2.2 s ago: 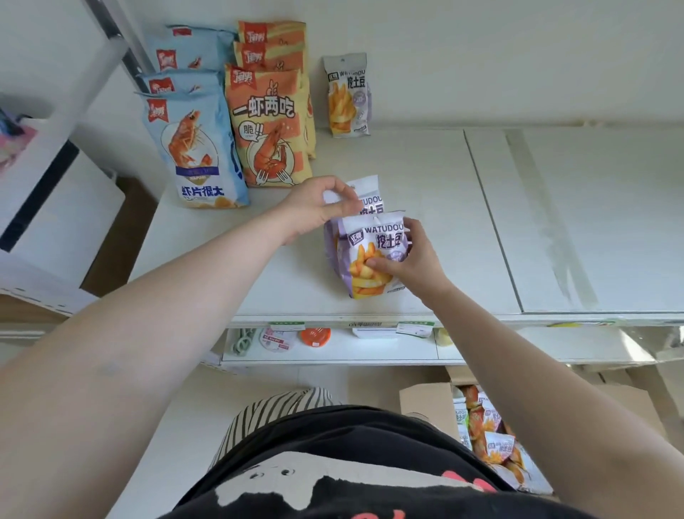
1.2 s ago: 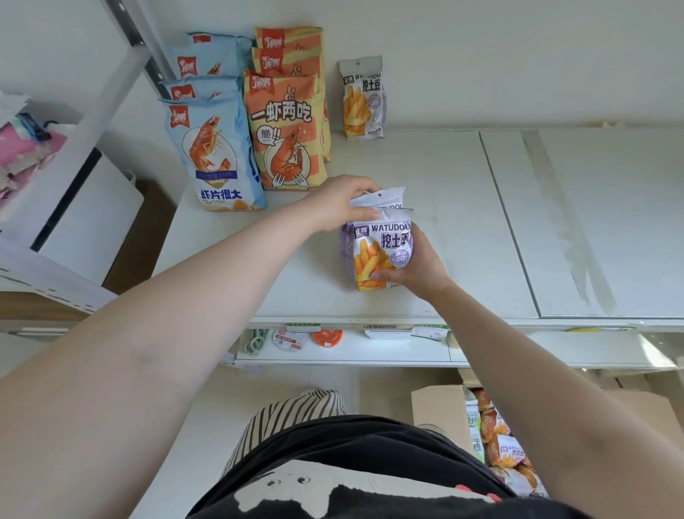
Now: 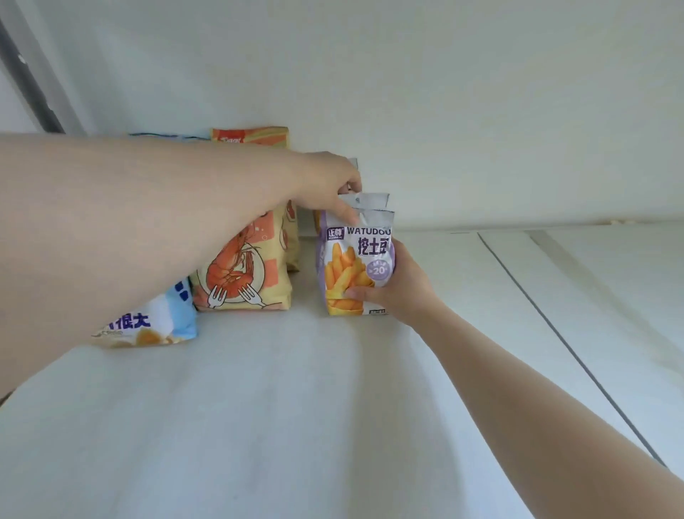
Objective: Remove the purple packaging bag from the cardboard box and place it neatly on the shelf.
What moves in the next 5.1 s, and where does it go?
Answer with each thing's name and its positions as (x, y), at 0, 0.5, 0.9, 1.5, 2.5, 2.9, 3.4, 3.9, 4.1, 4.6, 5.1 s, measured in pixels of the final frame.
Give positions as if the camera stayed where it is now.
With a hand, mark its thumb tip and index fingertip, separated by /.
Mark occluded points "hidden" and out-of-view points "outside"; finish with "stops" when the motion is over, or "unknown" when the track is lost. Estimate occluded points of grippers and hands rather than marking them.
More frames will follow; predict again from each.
purple potato snack bag: (366, 202) (349, 178) (345, 175) (344, 175) (329, 176) (329, 176) (329, 176) hidden hidden hidden hidden
purple potato snack bag: (357, 263) (338, 231) (337, 229) (337, 229) (330, 236) stops
left hand: (363, 219)/(361, 191) (331, 212)/(341, 174) (326, 210)/(335, 171) (337, 204)/(331, 172) (371, 315)/(370, 261) outside unknown
right hand: (348, 294)/(369, 244) (327, 258)/(351, 214) (325, 266)/(351, 213) (324, 265)/(352, 214) (434, 334)/(437, 259) outside unknown

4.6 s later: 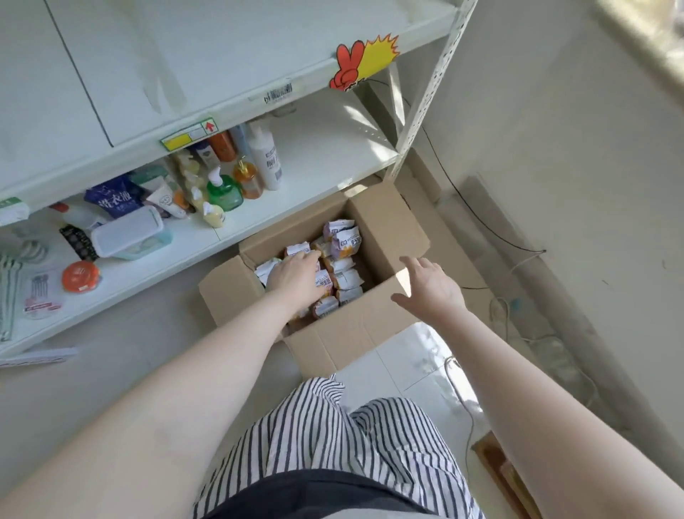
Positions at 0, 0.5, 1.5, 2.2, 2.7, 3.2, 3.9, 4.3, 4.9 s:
purple potato snack bag: (339, 228) (339, 228) (340, 226) (329, 230) (315, 218) (292, 271) (98, 413) outside outside
purple potato snack bag: (344, 243) (344, 243) (344, 241) (336, 250) (343, 239) (366, 274) (175, 357) outside outside
left hand: (325, 284)/(317, 253) (330, 234)/(319, 214) (333, 223)/(333, 224) (320, 230)/(320, 231) (306, 212)/(305, 214) (254, 259)/(258, 270) (0, 414)/(1, 417) outside outside
right hand: (395, 294)/(405, 258) (364, 247)/(375, 232) (346, 240)/(354, 243) (341, 249)/(344, 251) (352, 232)/(352, 243) (373, 263)/(361, 267) (153, 374)/(188, 328) outside/(29, 381) outside

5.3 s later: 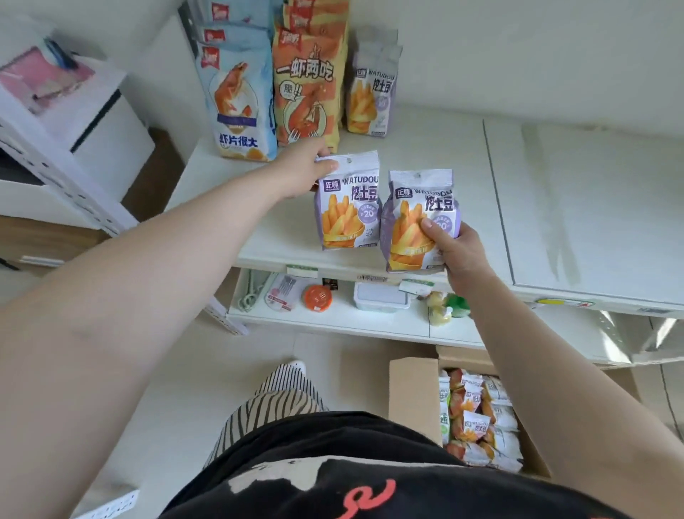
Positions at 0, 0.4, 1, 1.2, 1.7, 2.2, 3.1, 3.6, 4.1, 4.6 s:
purple potato snack bag: (348, 201) (361, 163) (372, 142) (372, 138) (381, 143) (383, 144) (385, 131) (389, 91) stops
purple potato snack bag: (420, 220) (419, 206) (377, 206) (376, 204) (373, 207) (370, 208) (375, 193) (373, 144) stops
left hand: (335, 162)/(328, 163) (354, 150)/(355, 141) (377, 140)/(369, 128) (374, 163)/(354, 139) (383, 190)/(374, 160) (373, 177)/(372, 163) (382, 187)/(374, 147) (369, 120)/(368, 97) (372, 109)/(365, 102) (379, 104)/(367, 101)
right hand: (419, 223)/(423, 222) (404, 220)/(419, 201) (375, 219)/(393, 183) (370, 219)/(392, 173) (364, 228)/(374, 186) (366, 232)/(376, 189) (365, 216)/(384, 174) (364, 169)/(382, 130) (358, 166)/(394, 125) (344, 157)/(399, 126)

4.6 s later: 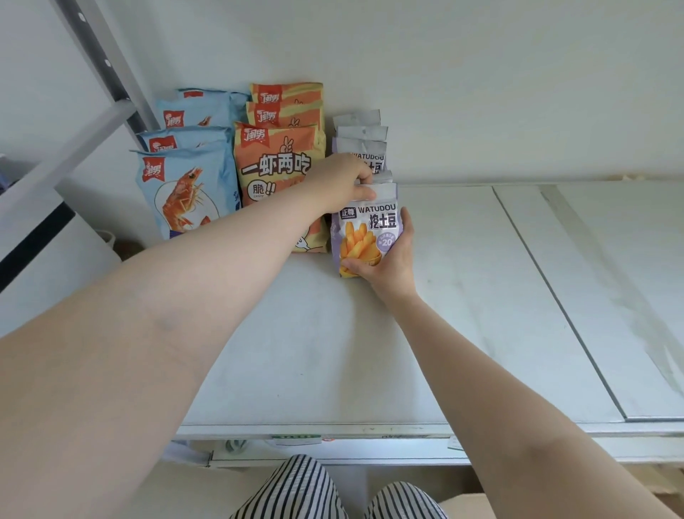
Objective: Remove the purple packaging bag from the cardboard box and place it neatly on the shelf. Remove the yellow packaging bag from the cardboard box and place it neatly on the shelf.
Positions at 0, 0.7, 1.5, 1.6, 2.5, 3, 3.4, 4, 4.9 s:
purple potato snack bag: (378, 179) (376, 175) (366, 169) (366, 169) hidden hidden hidden hidden hidden
left hand: (373, 194)/(357, 193) (372, 206)/(369, 182) (354, 215)/(352, 183) (353, 246)/(350, 211) outside unknown
right hand: (337, 264)/(401, 214) (334, 264)/(390, 226) (378, 279)/(417, 246) (388, 296)/(418, 260) outside unknown

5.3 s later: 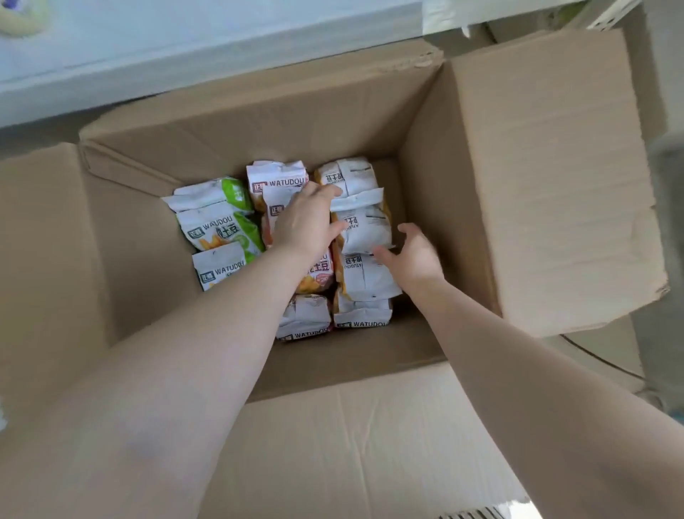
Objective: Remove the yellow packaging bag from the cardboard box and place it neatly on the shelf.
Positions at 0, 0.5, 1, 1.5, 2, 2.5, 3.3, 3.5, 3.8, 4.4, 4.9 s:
yellow potato snack bag: (348, 180) (348, 184) (348, 191) (291, 134) hidden hidden hidden hidden hidden hidden hidden
yellow potato snack bag: (361, 227) (361, 229) (358, 229) (381, 235) hidden hidden hidden hidden hidden hidden hidden
left hand: (344, 220)/(338, 188) (336, 205)/(333, 206) (325, 200)/(321, 199) (222, 130)/(183, 112) unknown
right hand: (375, 246)/(402, 227) (370, 239)/(393, 230) (372, 235)/(386, 228) (452, 268)/(496, 223) unknown

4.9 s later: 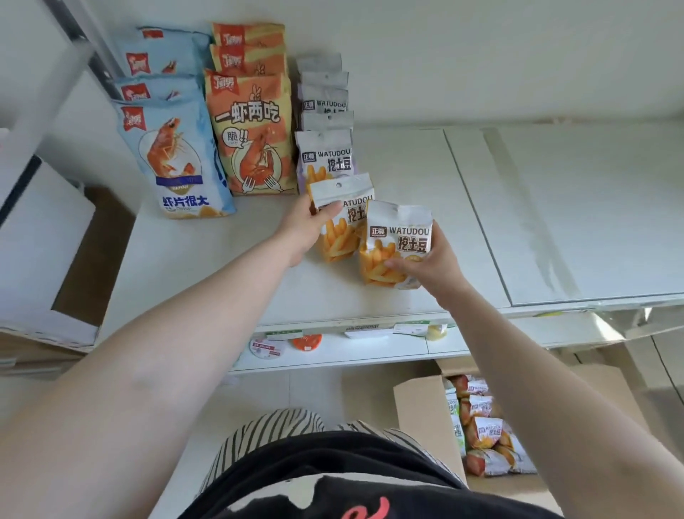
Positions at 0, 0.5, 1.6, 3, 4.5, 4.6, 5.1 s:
yellow potato snack bag: (343, 217) (350, 207) (358, 200) (422, 182) (384, 69) stops
yellow potato snack bag: (395, 245) (373, 257) (368, 251) (421, 234) (377, 114) stops
left hand: (339, 202)/(336, 193) (343, 197)/(343, 198) (361, 218)/(349, 215) (426, 225)/(408, 175) (375, 105)/(378, 54) (373, 109)/(378, 55) (368, 105)/(377, 58)
right hand: (388, 270)/(404, 230) (366, 279)/(380, 235) (351, 285)/(387, 230) (405, 277)/(441, 215) (363, 139)/(393, 97) (362, 138)/(394, 97) (366, 141)/(395, 97)

